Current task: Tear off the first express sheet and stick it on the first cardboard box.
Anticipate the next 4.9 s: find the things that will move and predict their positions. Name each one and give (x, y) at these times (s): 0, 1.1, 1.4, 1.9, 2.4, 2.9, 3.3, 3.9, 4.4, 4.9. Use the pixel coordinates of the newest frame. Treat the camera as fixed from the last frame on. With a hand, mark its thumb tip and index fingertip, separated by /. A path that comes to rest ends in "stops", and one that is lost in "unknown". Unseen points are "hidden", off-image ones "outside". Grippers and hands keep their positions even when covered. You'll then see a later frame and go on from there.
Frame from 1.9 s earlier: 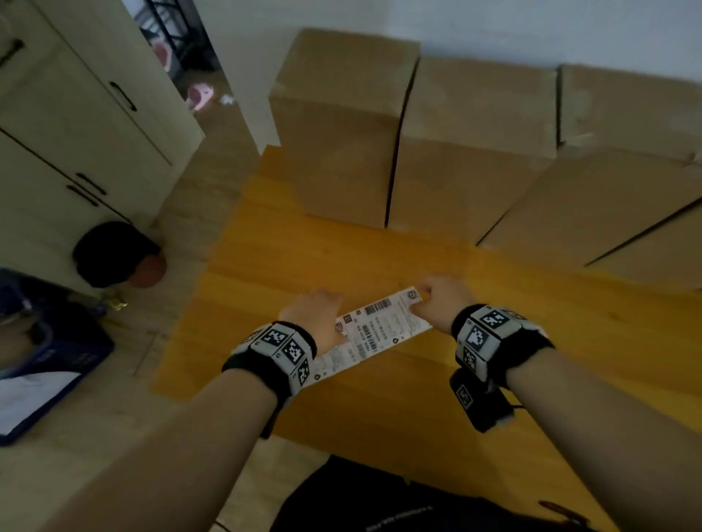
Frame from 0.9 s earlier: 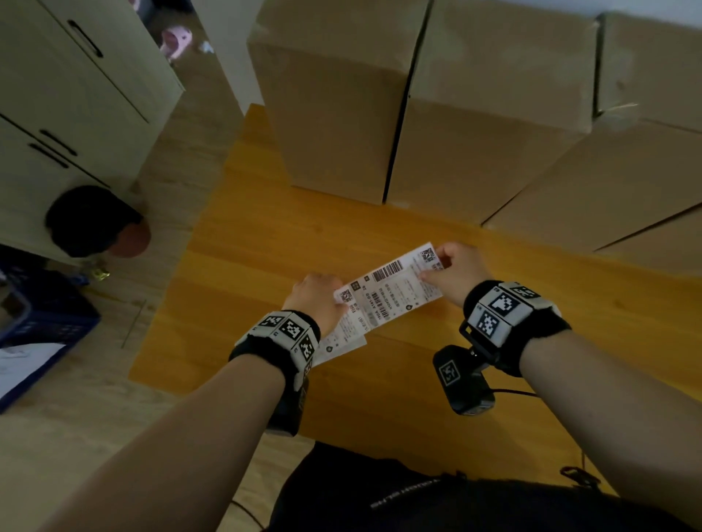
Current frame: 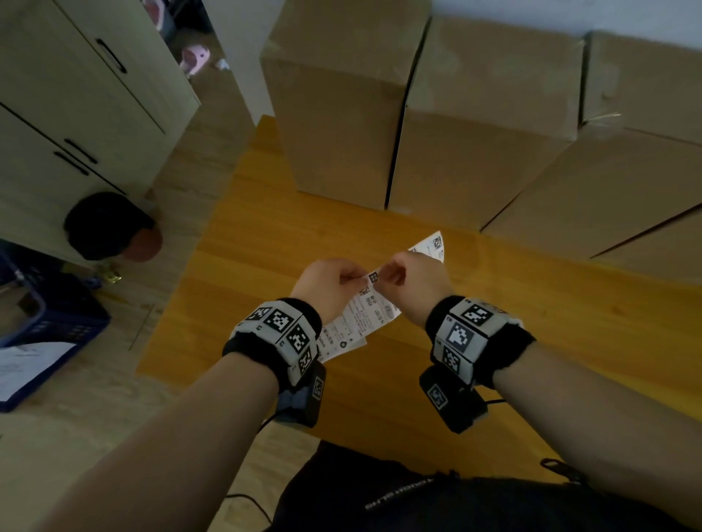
white printed shipping label: (384, 294) (380, 296) (379, 301) (381, 279) (400, 280) (412, 280) (424, 272) (448, 255) (382, 262) (330, 185)
white printed shipping label: (338, 341) (338, 341) (338, 341) (327, 333) (321, 337) (314, 331) (313, 331) (312, 326) (320, 319) (312, 326)
folded label strip with backing paper: (350, 324) (346, 330) (347, 330) (345, 298) (338, 303) (329, 301) (329, 300) (323, 296) (327, 303) (319, 315)
left hand: (365, 272)/(369, 272) (363, 280)/(375, 275) (365, 280)/(377, 276) (334, 272)/(343, 273) (315, 294)/(320, 293) (297, 288)/(302, 288) (297, 290)/(298, 291) (316, 307)/(301, 272) (314, 357)/(310, 304) (355, 261)/(325, 217)
right hand: (374, 276)/(380, 276) (366, 282)/(377, 284) (373, 282)/(376, 283) (408, 270)/(407, 273) (434, 271)/(436, 270) (454, 274)/(458, 271) (472, 269)/(470, 269) (495, 259)/(484, 261) (414, 246)/(409, 244) (371, 219)/(375, 219)

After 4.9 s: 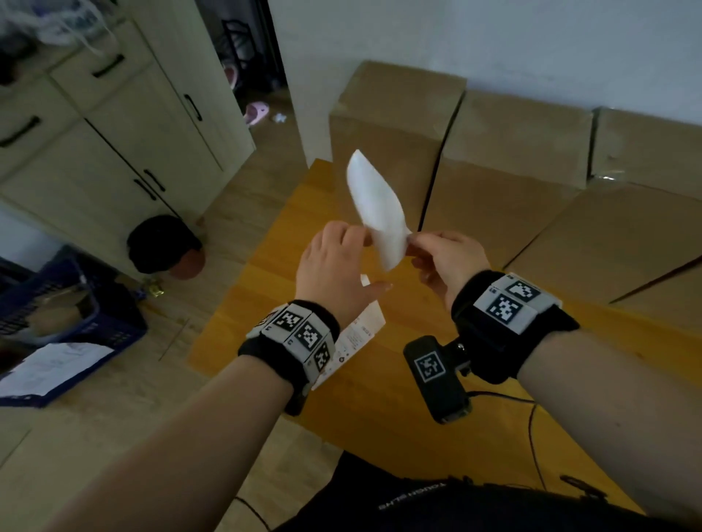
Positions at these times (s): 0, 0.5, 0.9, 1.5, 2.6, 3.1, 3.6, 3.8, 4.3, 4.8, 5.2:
white printed shipping label: (377, 208) (419, 217) (434, 254) (433, 249) (366, 155) (359, 138) (362, 173) (403, 204) (431, 279) (415, 328) (507, 341)
brown cardboard box: (393, 143) (393, 143) (393, 143) (393, 143) (361, 136) (341, 142) (331, 202) (351, 243) (367, 299) (357, 354) (447, 375)
left hand: (389, 275)/(367, 237) (383, 232)/(380, 232) (419, 283)/(393, 242) (412, 227)/(401, 225) (318, 118)/(332, 96) (297, 103)/(302, 60) (288, 130)/(282, 84) (309, 163)/(302, 117) (319, 214)/(306, 164) (297, 266)/(303, 229) (392, 295)/(386, 244)
right hand: (406, 241)/(409, 241) (448, 216)/(444, 219) (458, 226)/(453, 232) (461, 220)/(457, 216) (395, 138)/(395, 140) (387, 127)/(386, 131) (400, 158)/(401, 161) (440, 188)/(443, 190) (478, 257)/(484, 258) (454, 298)/(464, 302) (554, 319)/(565, 326)

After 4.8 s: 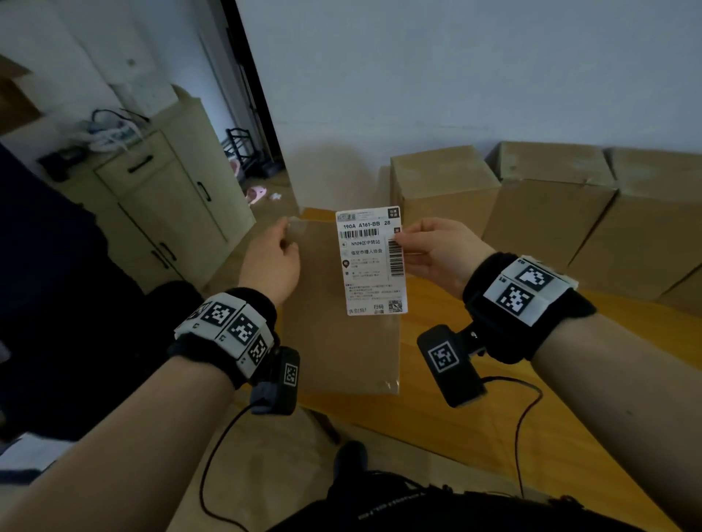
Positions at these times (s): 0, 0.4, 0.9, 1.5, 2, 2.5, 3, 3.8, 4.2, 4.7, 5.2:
white printed shipping label: (372, 261) (433, 264) (443, 230) (499, 272) (499, 281) (479, 294) (475, 296) stops
brown cardboard box: (341, 305) (408, 313) (415, 272) (463, 324) (466, 321) (466, 310) stops
left hand: (294, 239)/(297, 219) (359, 253)/(353, 225) (383, 219)/(383, 196) (444, 268)/(439, 246) (441, 327)/(446, 263) (440, 319)/(447, 270) (440, 320)/(449, 269) (439, 319)/(449, 269) (440, 319)/(449, 270) (440, 319)/(449, 270) (450, 321)/(468, 273)
right hand: (393, 238)/(398, 237) (458, 244)/(463, 244) (472, 217)/(476, 218) (525, 260)/(522, 265) (525, 270)/(527, 270) (497, 278)/(502, 286) stops

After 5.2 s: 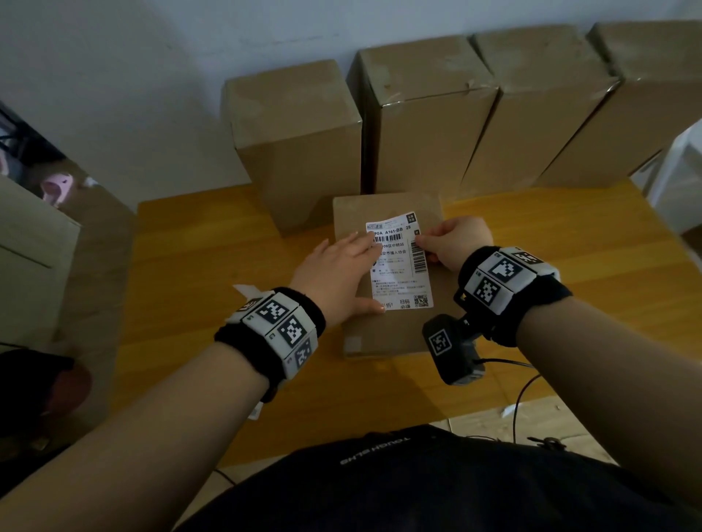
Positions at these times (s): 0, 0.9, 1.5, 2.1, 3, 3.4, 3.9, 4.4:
white printed shipping label: (399, 262) (392, 263) (395, 269) (400, 269) (400, 271) (399, 275) (294, 281) (137, 280)
brown cardboard box: (393, 275) (393, 275) (393, 275) (393, 275) (399, 279) (398, 277) (291, 274) (136, 268)
left hand: (388, 304)/(384, 236) (390, 285)/(384, 229) (390, 308)/(376, 225) (388, 310)/(361, 230) (387, 305)/(355, 241) (380, 289)/(328, 234) (264, 288)/(216, 268) (102, 271)/(62, 268)
right hand: (416, 234)/(425, 237) (385, 270)/(383, 227) (392, 275)/(406, 225) (419, 296)/(424, 244) (427, 290)/(443, 239) (414, 294)/(463, 232) (322, 271)/(354, 227) (178, 253)/(200, 234)

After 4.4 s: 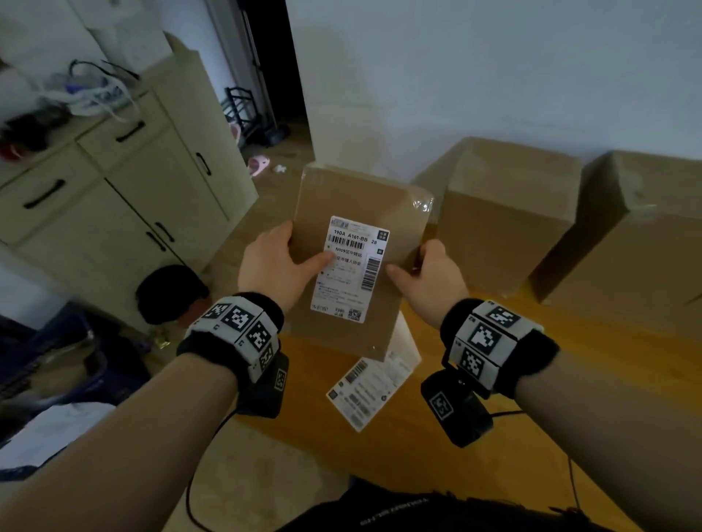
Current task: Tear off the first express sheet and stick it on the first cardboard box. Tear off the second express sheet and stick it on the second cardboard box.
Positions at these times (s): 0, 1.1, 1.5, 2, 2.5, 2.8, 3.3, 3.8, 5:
white printed shipping label: (350, 269) (365, 216) stops
white printed shipping label: (369, 387) (369, 387) (369, 387) (372, 378) (385, 363) (395, 365) (406, 368) (422, 373) (416, 379)
folded label strip with backing paper: (380, 374) (380, 374) (383, 373) (382, 370) (388, 349) (396, 352) (398, 353) (397, 353) (396, 361)
brown cardboard box: (353, 260) (371, 179) stops
left hand: (335, 252)/(306, 237) (342, 227)/(324, 209) (360, 323)/(358, 311) (378, 340)/(384, 328) (394, 308)/(396, 315) (406, 301)/(403, 325) (417, 305)/(413, 328) (421, 302)/(420, 326) (426, 312)/(429, 316)
right hand: (390, 263)/(410, 255) (391, 240)/(406, 227) (392, 321)/(380, 305) (386, 322)/(380, 324) (396, 316)/(400, 305) (403, 322)/(408, 312) (412, 318)/(420, 316) (420, 317)/(418, 309) (426, 313)/(428, 330)

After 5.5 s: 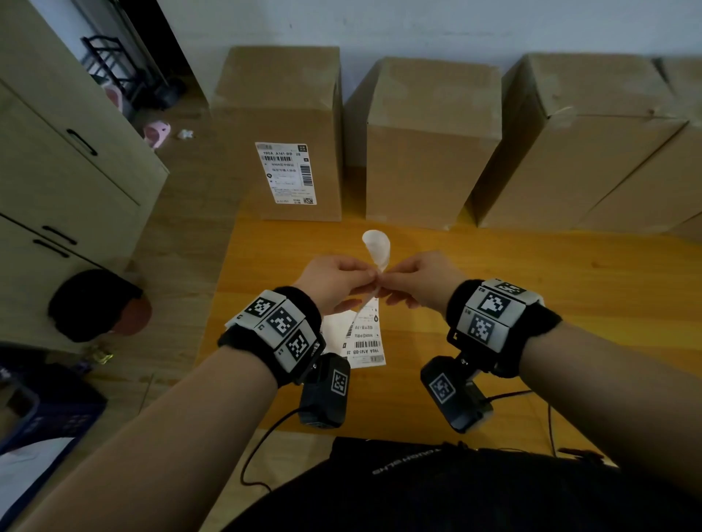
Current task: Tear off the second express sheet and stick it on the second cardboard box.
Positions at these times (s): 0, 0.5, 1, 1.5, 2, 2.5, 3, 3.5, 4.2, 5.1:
white printed shipping label: (366, 333) (386, 323) (378, 326) (359, 327) (362, 322) (355, 331) (356, 317) (358, 306) (379, 256) (372, 233)
folded label strip with backing paper: (347, 320) (350, 314) (344, 311) (343, 305) (342, 300) (339, 311) (329, 322) (325, 352) (333, 330) (335, 331)
left hand: (376, 273)/(380, 273) (357, 264)/(362, 266) (350, 272)/(345, 271) (354, 278)/(361, 270) (337, 290)/(336, 273) (324, 295)/(331, 287) (305, 295)/(310, 288) (343, 338)/(342, 299) (327, 292)/(324, 300) (301, 327)/(318, 307)
right hand: (373, 273)/(377, 284) (388, 273)/(388, 280) (375, 274)/(367, 272) (373, 283)/(359, 260) (380, 281)/(376, 281) (381, 293)/(377, 293) (386, 281)/(389, 283) (379, 262)/(386, 260) (404, 227)/(414, 233) (412, 222)/(414, 221)

